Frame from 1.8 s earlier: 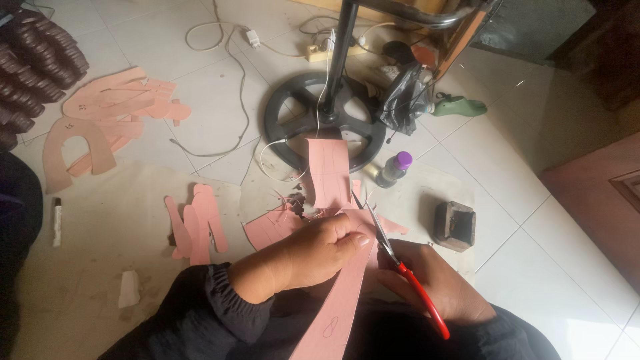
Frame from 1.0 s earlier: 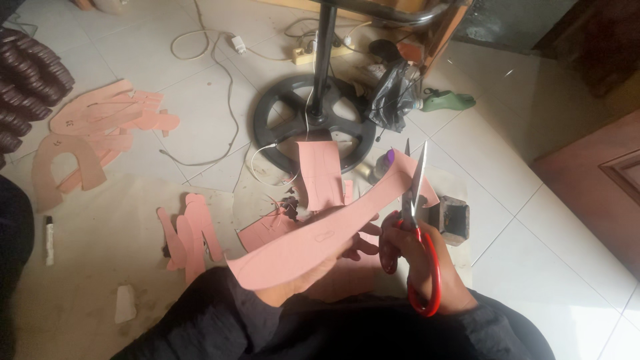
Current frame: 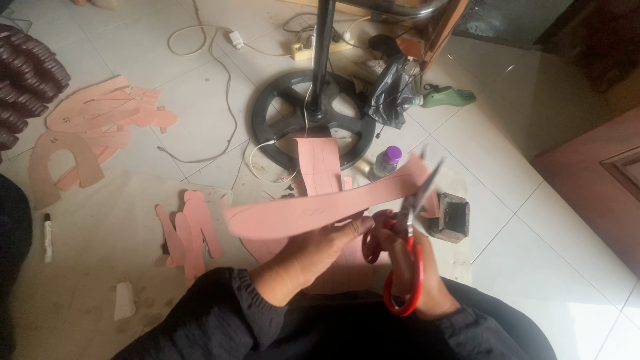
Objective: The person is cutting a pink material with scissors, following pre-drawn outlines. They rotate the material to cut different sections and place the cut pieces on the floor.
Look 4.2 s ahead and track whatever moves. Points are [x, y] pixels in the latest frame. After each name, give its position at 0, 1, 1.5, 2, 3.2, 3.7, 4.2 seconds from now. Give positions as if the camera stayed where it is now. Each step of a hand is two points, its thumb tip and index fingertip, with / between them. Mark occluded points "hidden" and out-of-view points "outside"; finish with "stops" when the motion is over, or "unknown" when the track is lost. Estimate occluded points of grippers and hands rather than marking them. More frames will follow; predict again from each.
red-handled scissors: [407, 228] [432, 214] [427, 212] [423, 210] [368, 253] [374, 251] [375, 246]
long pink strip marked 8: [322, 211] [360, 186] [355, 190] [356, 187] [270, 231] [273, 234] [267, 229]
left hand: [364, 221]/[367, 207] [240, 139]/[284, 132] [256, 166]/[287, 132] [252, 154]/[265, 155] [349, 211]/[355, 205] [353, 212]/[360, 209] [348, 207]/[355, 202]
right hand: [386, 231]/[374, 233] [412, 219]/[398, 232] [406, 222]/[394, 236] [405, 220]/[394, 230] [349, 258]/[341, 259] [353, 256]/[347, 253] [356, 253]/[359, 261]

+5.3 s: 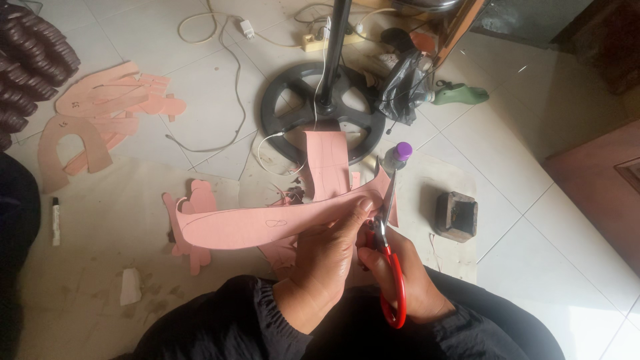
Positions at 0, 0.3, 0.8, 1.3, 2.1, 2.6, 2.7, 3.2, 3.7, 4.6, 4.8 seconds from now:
long pink strip marked 8: [279, 221] [277, 217] [272, 212] [269, 203] [267, 200] [266, 190] [268, 186] [276, 186] [269, 178] [294, 141] [300, 135]
left hand: [363, 204]/[372, 201] [361, 202]/[369, 199] [356, 199]/[362, 191] [353, 197]/[361, 194] [351, 196]/[358, 190] [350, 199]/[360, 195] [354, 199]/[363, 198] [365, 204]/[376, 207] [357, 206]/[367, 204] [360, 200]/[361, 201] [362, 203]/[362, 203]
right hand: [366, 252]/[360, 249] [368, 252]/[368, 256] [369, 249]/[374, 258] [369, 253]/[372, 260] [369, 250]/[373, 256] [370, 248]/[380, 261] [372, 249]/[376, 259] [376, 250]/[380, 259] [375, 254]/[387, 266] [363, 248]/[368, 254] [366, 251]/[369, 258]

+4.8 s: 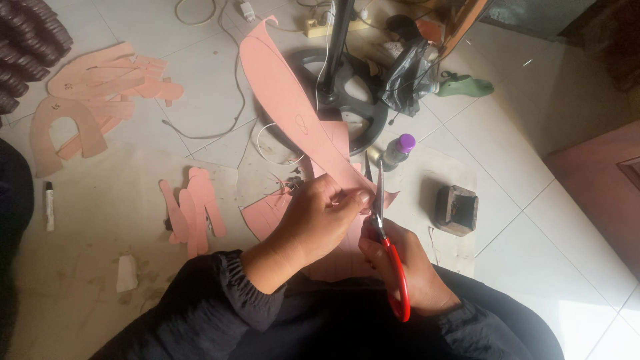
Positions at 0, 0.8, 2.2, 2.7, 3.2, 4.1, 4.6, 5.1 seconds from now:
long pink strip marked 8: [302, 124] [304, 121] [331, 125] [327, 130] [324, 138] [333, 152] [331, 150] [330, 162]
left hand: [364, 195]/[364, 195] [356, 197]/[359, 194] [356, 214]/[355, 212] [356, 211]/[352, 211] [345, 191]/[348, 188] [350, 200]/[352, 201] [352, 197]/[353, 202] [344, 190]/[351, 190]
right hand: [366, 244]/[369, 251] [369, 249]/[377, 253] [363, 258]/[371, 261] [366, 253]/[374, 265] [367, 257]/[378, 260] [363, 258]/[367, 259] [364, 251]/[374, 263] [363, 259]/[358, 254]

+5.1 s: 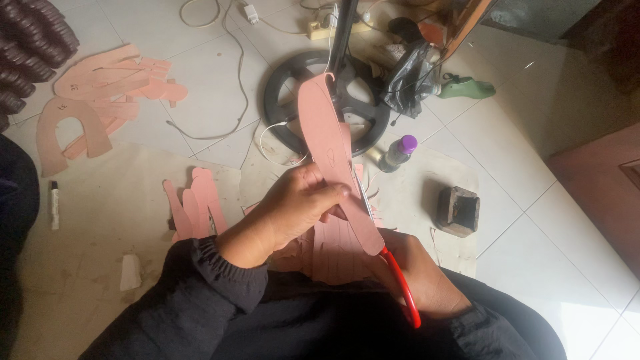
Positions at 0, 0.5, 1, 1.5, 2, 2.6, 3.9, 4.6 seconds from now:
long pink strip marked 8: [333, 162] [336, 159] [344, 173] [341, 171] [344, 187] [343, 183] [356, 209] [351, 208]
left hand: [347, 189]/[354, 189] [349, 190]/[356, 193] [355, 202]/[360, 203] [353, 198]/[359, 198] [351, 200]/[358, 197] [349, 193]/[353, 188] [347, 186]/[350, 183] [341, 183]/[346, 173]
right hand: [365, 258]/[360, 253] [371, 257]/[370, 265] [375, 261]/[363, 247] [374, 262]/[374, 264] [376, 270]/[372, 261] [373, 265]/[375, 267] [371, 258]/[376, 262] [368, 264]/[369, 265]

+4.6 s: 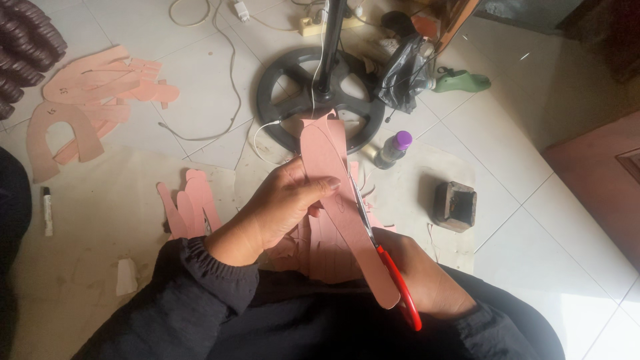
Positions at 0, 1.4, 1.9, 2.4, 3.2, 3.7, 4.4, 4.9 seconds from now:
red-handled scissors: [378, 246] [383, 241] [383, 241] [383, 239] [385, 238] [389, 238] [390, 234] [384, 240]
long pink strip marked 8: [345, 207] [356, 218] [358, 224] [358, 224] [365, 236] [373, 252] [366, 250] [361, 268]
left hand: [335, 182]/[340, 172] [342, 185]/[352, 184] [347, 191]/[353, 194] [344, 188]/[351, 193] [356, 199]/[361, 204] [366, 215]/[371, 216] [356, 211]/[362, 211] [359, 199]/[367, 201]
right hand: [364, 263]/[365, 263] [368, 265]/[364, 245] [368, 266]/[369, 254] [370, 259]/[375, 258] [366, 263]/[368, 251] [363, 257]/[364, 237] [375, 245]/[378, 252] [375, 253]/[371, 244]

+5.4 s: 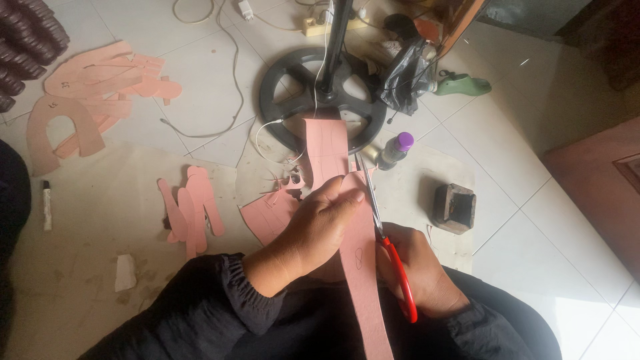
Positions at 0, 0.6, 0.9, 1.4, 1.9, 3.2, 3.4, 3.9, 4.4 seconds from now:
red-handled scissors: [383, 237] [389, 239] [390, 238] [393, 244] [395, 245] [429, 206] [437, 203] [427, 219] [430, 231]
long pink strip marked 8: [360, 265] [356, 273] [354, 273] [336, 280] [322, 281] [205, 195] stops
left hand: [359, 194]/[367, 192] [365, 205]/[377, 207] [363, 205]/[374, 209] [366, 216]/[373, 219] [358, 219]/[364, 222] [167, 189]/[151, 201] [198, 185]/[183, 172] [319, 252]/[298, 239] [316, 236]/[308, 236]
right hand: [378, 251]/[374, 256] [375, 249]/[370, 250] [376, 249]/[370, 250] [372, 253]/[363, 247] [378, 257]/[385, 263] [409, 221]/[421, 226] [412, 216]/[429, 222] [424, 250]/[445, 235] [427, 258]/[443, 225]

